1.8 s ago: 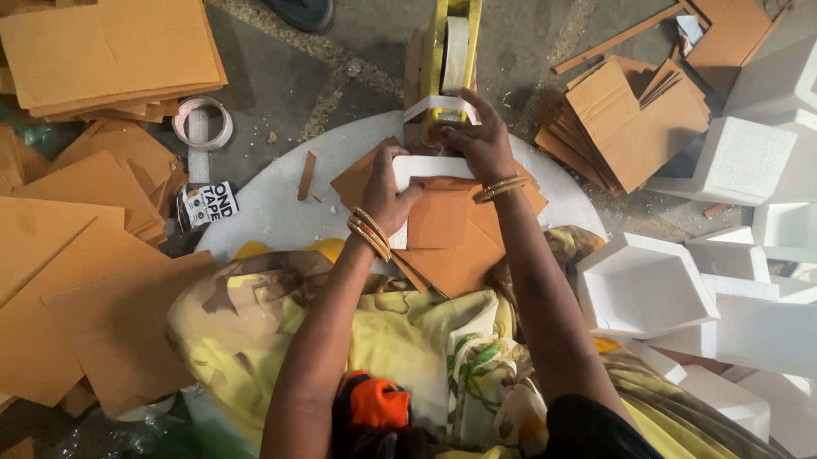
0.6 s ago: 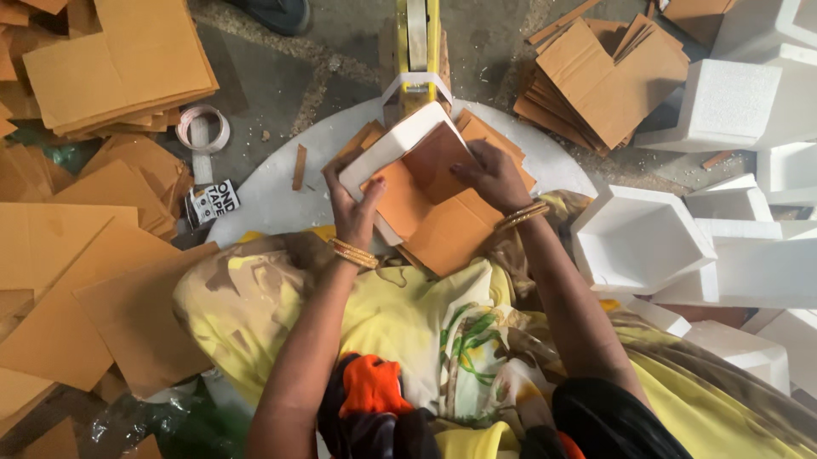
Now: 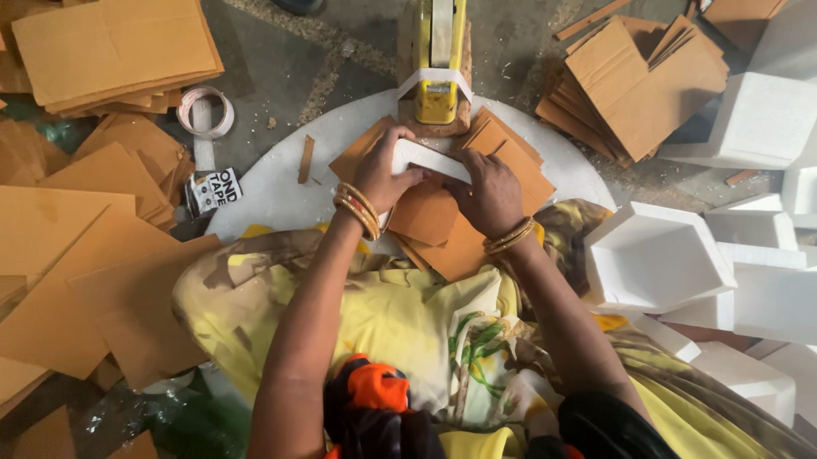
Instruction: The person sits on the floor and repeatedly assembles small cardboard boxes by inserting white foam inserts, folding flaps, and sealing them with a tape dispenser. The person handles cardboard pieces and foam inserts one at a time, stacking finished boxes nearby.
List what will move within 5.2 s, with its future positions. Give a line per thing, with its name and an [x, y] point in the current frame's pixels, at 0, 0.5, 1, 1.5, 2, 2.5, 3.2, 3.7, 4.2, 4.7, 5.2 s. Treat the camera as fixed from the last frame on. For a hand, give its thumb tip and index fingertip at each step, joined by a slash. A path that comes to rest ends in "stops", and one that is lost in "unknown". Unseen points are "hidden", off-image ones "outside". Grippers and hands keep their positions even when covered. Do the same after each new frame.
white foam corner clad in brown cardboard: [424, 189] [414, 182] [422, 178] [431, 173] [433, 172] [431, 174] [430, 174] [429, 177] [433, 198] [431, 191] [439, 168]
left hand: [427, 173]/[410, 138] [410, 168]/[394, 138] [420, 160]/[408, 133] [429, 151]/[414, 126] [425, 153]/[417, 125] [424, 157]/[419, 127] [417, 155]/[417, 128] [420, 161]/[417, 133] [417, 206]/[426, 180] [409, 206]/[418, 182] [404, 186]/[381, 158]
right hand: [448, 184]/[456, 155] [430, 172]/[427, 139] [472, 74]/[465, 78] [445, 178]/[445, 179] [443, 165]/[469, 172] [456, 115]/[471, 73] [444, 106]/[464, 56] [443, 103]/[465, 60] [451, 165]/[476, 102] [463, 143]/[454, 137] [476, 178]/[488, 150]

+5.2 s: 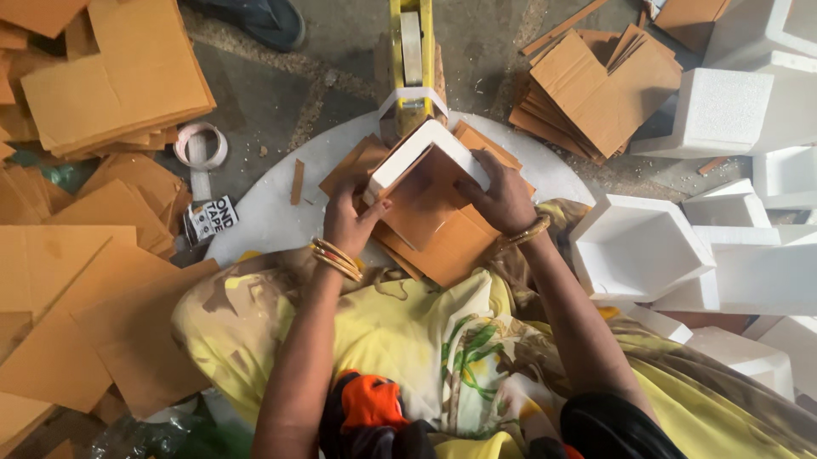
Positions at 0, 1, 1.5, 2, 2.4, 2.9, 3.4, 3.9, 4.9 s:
white foam corner clad in brown cardboard: [424, 181] [409, 197] [420, 189] [424, 189] [420, 192] [415, 194] [431, 219] [440, 160] [433, 207]
left hand: [391, 201]/[368, 176] [402, 184]/[390, 158] [416, 168]/[401, 144] [413, 172]/[403, 146] [411, 178]/[403, 150] [413, 175]/[401, 150] [418, 237]/[417, 208] [380, 191]/[367, 168] [400, 190]/[396, 172]
right hand: [459, 187]/[468, 160] [424, 88]/[425, 99] [433, 184]/[432, 185] [427, 185]/[459, 186] [462, 141]/[464, 101] [428, 140]/[437, 87] [453, 169]/[464, 153] [480, 181]/[494, 132] [432, 82]/[429, 94]

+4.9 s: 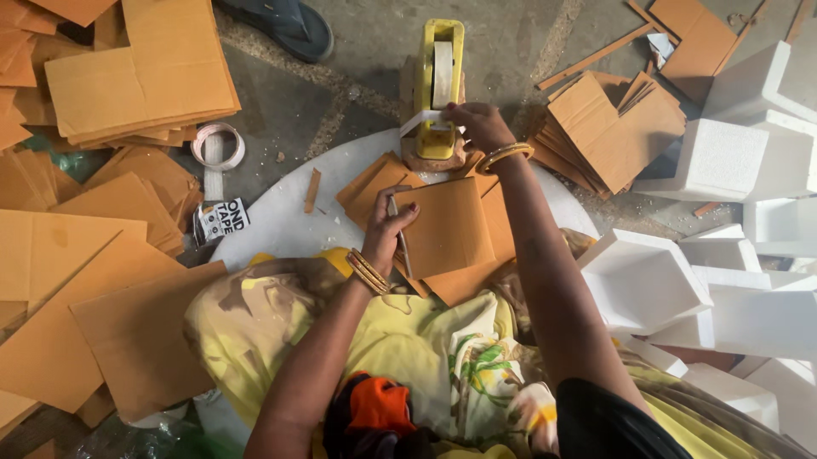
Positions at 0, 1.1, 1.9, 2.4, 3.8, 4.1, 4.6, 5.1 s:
white foam corner clad in brown cardboard: [443, 227] [455, 219] [458, 217] [463, 252] [462, 247] [475, 286] hidden hidden
white foam corner insert: [641, 282] [641, 282] [641, 282] [641, 282] [641, 282] [641, 282] [641, 282] [624, 291]
left hand: [412, 207]/[409, 189] [449, 196]/[433, 174] [445, 207]/[435, 174] [464, 263]/[456, 214] [414, 284]/[424, 209] [383, 255]/[389, 208] [393, 231]/[385, 189] [384, 221]/[371, 181]
right hand: [451, 106]/[445, 117] [455, 215]/[462, 165] [449, 150]/[461, 110] [463, 202]/[470, 142] [474, 200]/[465, 201] [493, 256]/[483, 243] [676, 143]/[681, 131] [601, 260]/[608, 230]

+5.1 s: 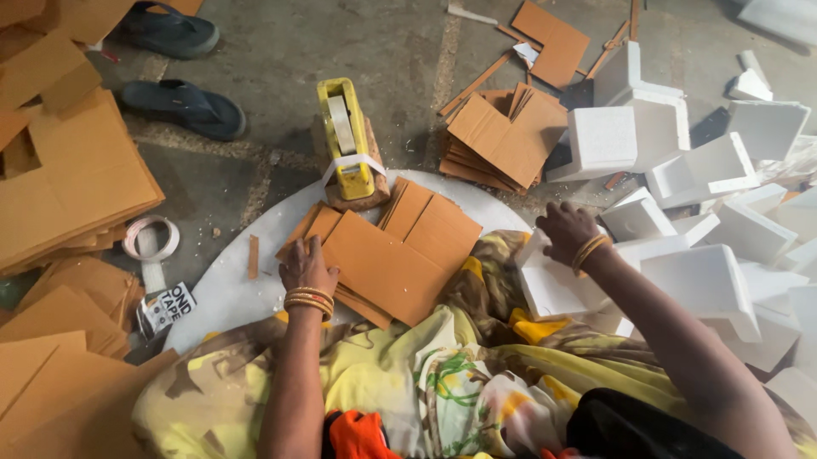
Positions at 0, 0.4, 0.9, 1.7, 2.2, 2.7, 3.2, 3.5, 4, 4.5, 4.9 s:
white foam corner insert: [562, 274] [487, 217] [413, 272] [409, 266] [408, 274] [409, 271] [381, 258] [368, 263] [375, 255] stops
large L-shaped brown cardboard sheet: [398, 261] [398, 261] [398, 261] [359, 252] [381, 251] hidden hidden hidden hidden hidden hidden
small L-shaped creased cardboard sheet: [508, 138] [508, 138] [508, 138] [508, 138] [508, 138] [508, 138] [508, 138] [508, 138] [511, 134] [557, 112] [526, 139]
left hand: [337, 269]/[314, 234] [335, 265]/[316, 238] [345, 270]/[328, 243] [335, 259]/[322, 259] [407, 276]/[381, 258] [389, 283]/[371, 245] [364, 268]/[338, 237] [374, 257]/[336, 217] [371, 251]/[352, 222] stops
right hand: [542, 251]/[540, 223] [536, 214]/[549, 180] [457, 269]/[460, 239] [463, 268]/[463, 238] [449, 276]/[449, 245] [443, 221]/[448, 201] [409, 256]/[408, 230] [396, 259]/[390, 229] [472, 179]/[490, 128] [572, 130]/[569, 112] [562, 159]/[567, 147]

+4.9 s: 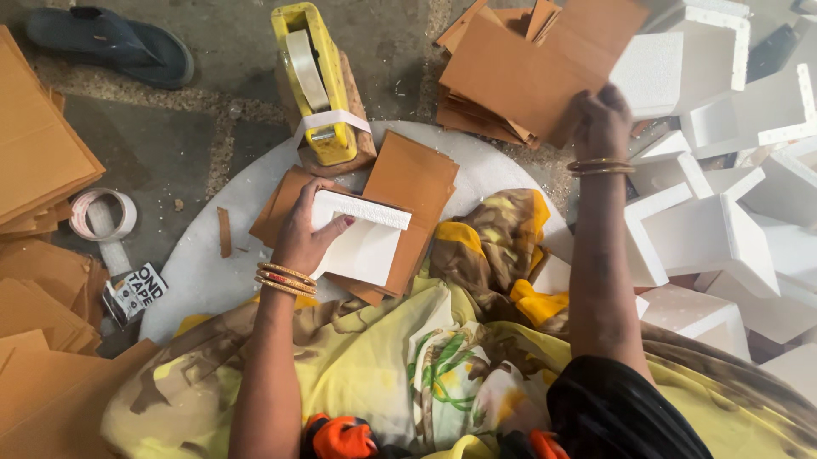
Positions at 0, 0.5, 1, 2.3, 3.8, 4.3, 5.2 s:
white foam corner insert: [357, 235] [359, 237] [360, 238] [369, 212] [353, 203] [359, 195] [352, 200]
small L-shaped creased cardboard sheet: [543, 70] [587, 52] [519, 84] [352, 260] [348, 234] [356, 225] [345, 227]
left hand: [352, 218]/[327, 184] [351, 221]/[328, 185] [352, 222]/[329, 187] [370, 200]/[349, 178] [351, 191]/[320, 175] [351, 195]/[320, 172] [345, 202]/[316, 177]
right hand: [583, 94]/[591, 78] [634, 77]/[652, 52] [486, 146]/[511, 84] [356, 270]/[360, 211] [359, 129]/[360, 136] [383, 181]/[385, 190] [359, 141]/[359, 97]

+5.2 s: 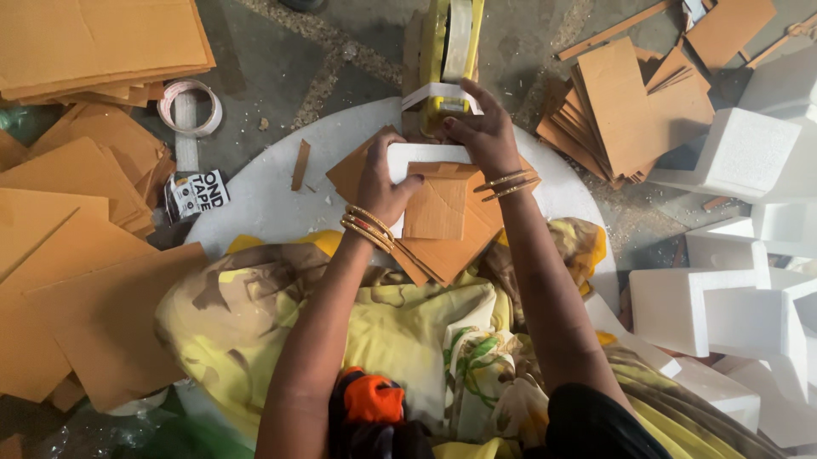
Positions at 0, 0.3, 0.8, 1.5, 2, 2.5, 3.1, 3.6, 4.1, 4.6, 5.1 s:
white foam corner insert: [426, 179] [427, 188] [429, 214] [422, 175] [429, 185] [432, 172] [433, 171] [431, 177] [431, 192] [421, 189] [429, 169]
large L-shaped brown cardboard sheet: hidden hidden [430, 176] hidden hidden hidden hidden hidden hidden [421, 158] [393, 153]
small L-shaped creased cardboard sheet: [435, 201] [436, 209] [434, 232] [427, 201] [422, 215] [427, 205] [431, 199] [432, 205] [431, 215] [429, 215] [435, 197]
left hand: [418, 178]/[402, 144] [416, 186]/[403, 148] [414, 214]/[409, 179] [414, 214]/[389, 139] [423, 179]/[415, 147] [431, 161]/[415, 135] [430, 160]/[416, 137] [423, 169]/[414, 140] [420, 187]/[421, 162] [399, 197]/[390, 172] [414, 219]/[385, 148]
right hand: [451, 124]/[464, 82] [451, 142]/[467, 90] [464, 155]/[459, 139] [451, 179]/[462, 155] [484, 95]/[474, 98] [452, 185]/[454, 186] [444, 171]/[467, 177] [455, 127]/[466, 87] [451, 157]/[474, 97] [471, 164]/[456, 161] [463, 179]/[477, 154]

